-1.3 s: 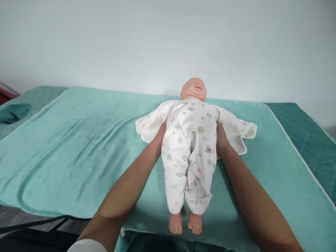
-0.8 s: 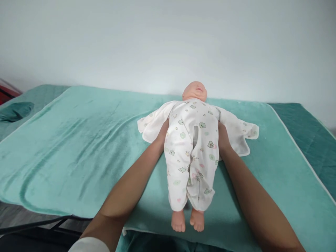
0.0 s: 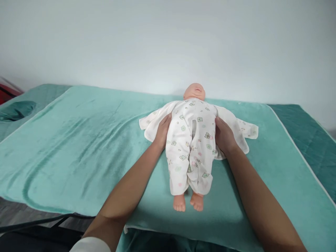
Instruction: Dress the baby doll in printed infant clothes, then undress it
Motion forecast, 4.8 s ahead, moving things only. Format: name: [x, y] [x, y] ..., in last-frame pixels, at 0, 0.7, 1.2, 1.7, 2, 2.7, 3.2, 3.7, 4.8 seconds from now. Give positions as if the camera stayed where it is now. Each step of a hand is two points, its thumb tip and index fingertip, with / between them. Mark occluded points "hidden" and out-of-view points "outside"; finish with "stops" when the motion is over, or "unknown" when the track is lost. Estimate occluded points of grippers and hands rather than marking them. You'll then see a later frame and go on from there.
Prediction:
white printed baby pants: [191, 141] [193, 147] [192, 143] [194, 142] [194, 142] [194, 148] [194, 153] [191, 155] [192, 158]
left hand: [173, 116]/[179, 114] [170, 154]/[171, 153] [168, 156]/[172, 147] [178, 152]/[183, 145] [176, 151]/[176, 151] [166, 148]/[170, 148] [177, 167]/[167, 173] [172, 168]/[161, 174] [169, 159]/[164, 169]
right hand: [215, 118]/[208, 118] [212, 182]/[210, 166] [211, 165]/[204, 158] [212, 159]/[209, 160] [215, 163]/[211, 166] [222, 177]/[219, 175] [198, 208]/[190, 197] [190, 200]/[185, 202] [211, 213]/[210, 215]

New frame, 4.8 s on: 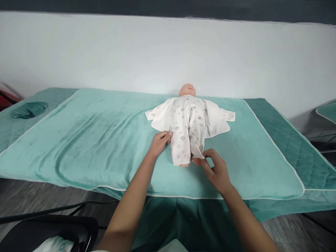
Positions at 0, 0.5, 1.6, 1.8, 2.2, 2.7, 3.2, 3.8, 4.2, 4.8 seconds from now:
white printed baby pants: [188, 128] [187, 127] [188, 127] [187, 125] [187, 123] [187, 114] [187, 112] [188, 119] [188, 122] [189, 127]
left hand: [172, 133]/[169, 141] [171, 132]/[169, 141] [174, 134]/[170, 131] [174, 137]/[172, 134] [175, 104]/[175, 102] [181, 97]/[177, 100] [178, 94]/[175, 98] [178, 97]/[177, 99] [176, 103]/[179, 98] [173, 125]/[174, 117]
right hand: [202, 158]/[202, 158] [202, 163]/[196, 157] [197, 160]/[195, 163] [200, 150]/[198, 154] [195, 98]/[195, 96] [192, 95]/[195, 99] [194, 97]/[196, 101] [194, 96]/[194, 99] [198, 99]/[194, 98] [199, 129]/[197, 121]

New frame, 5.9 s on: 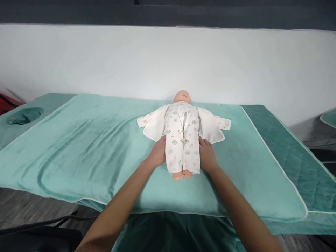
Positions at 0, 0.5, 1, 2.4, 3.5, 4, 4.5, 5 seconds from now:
white printed baby pants: [183, 137] [183, 137] [181, 138] [181, 158] stops
white printed baby shirt: [206, 122] [206, 122] [206, 122] [180, 122] [183, 126] stops
left hand: [176, 148]/[178, 135] [176, 142]/[178, 135] [170, 146]/[171, 148] [172, 129]/[172, 131] [180, 105]/[179, 106] [184, 100]/[184, 102] [182, 102]/[183, 104] [181, 102]/[183, 103]
right hand: [194, 148]/[193, 145] [192, 148]/[191, 146] [194, 147]/[195, 152] [191, 106]/[191, 108] [186, 102]/[186, 106] [185, 102]/[185, 104] [182, 104]/[183, 104] [182, 105]/[182, 105]

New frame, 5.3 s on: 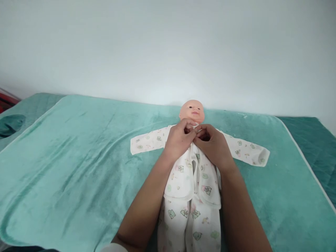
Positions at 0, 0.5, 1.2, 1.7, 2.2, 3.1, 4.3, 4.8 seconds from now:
white printed baby shirt: [193, 160] [194, 161] [194, 166] stops
left hand: [196, 130]/[198, 127] [191, 132]/[195, 133] [187, 143]/[196, 139] [188, 144]/[198, 130] [188, 144]/[199, 138] [191, 151]/[193, 147] [193, 146]/[194, 149] [194, 147]/[195, 151]
right hand: [194, 137]/[194, 131] [195, 140]/[196, 132] [202, 145]/[195, 138] [202, 141]/[197, 135] [200, 141]/[196, 133] [196, 156]/[204, 158] [202, 150]/[201, 148] [195, 156]/[197, 149]

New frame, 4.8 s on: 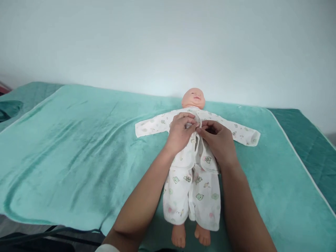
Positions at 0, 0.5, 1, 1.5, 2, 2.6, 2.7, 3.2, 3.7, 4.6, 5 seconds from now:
left hand: [196, 124]/[198, 126] [194, 125]/[195, 126] [192, 125]/[198, 123] [190, 131]/[194, 132] [197, 140]/[193, 144] [202, 140]/[196, 143] [202, 140]/[196, 142] [199, 141]/[196, 142] [199, 141]/[195, 141] [199, 142]/[196, 140] [194, 145]/[196, 142]
right hand: [198, 128]/[199, 125] [195, 131]/[197, 124] [201, 130]/[199, 129] [200, 148]/[209, 150] [200, 141]/[211, 155] [199, 138]/[204, 152] [199, 139]/[204, 153] [200, 134]/[201, 149] [202, 134]/[201, 143] [198, 138]/[200, 143] [198, 139]/[199, 141]

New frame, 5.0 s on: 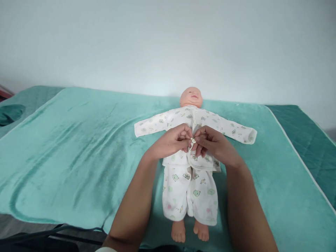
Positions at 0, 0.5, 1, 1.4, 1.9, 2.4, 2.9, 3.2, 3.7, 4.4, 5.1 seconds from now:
left hand: [191, 143]/[192, 140] [192, 138]/[191, 141] [192, 138]/[191, 141] [184, 123]/[190, 119] [187, 125]/[196, 122] [187, 125]/[195, 123] [193, 123]/[199, 115] [194, 119]/[197, 109] [193, 118]/[196, 111] stops
right hand: [195, 137]/[196, 139] [197, 135]/[196, 137] [196, 134]/[195, 136] [208, 125]/[205, 124] [200, 128]/[196, 124] [201, 128]/[196, 128] [206, 125]/[201, 120] [197, 125]/[195, 113] [197, 118]/[193, 113] [201, 118]/[198, 113] [200, 120]/[198, 111]

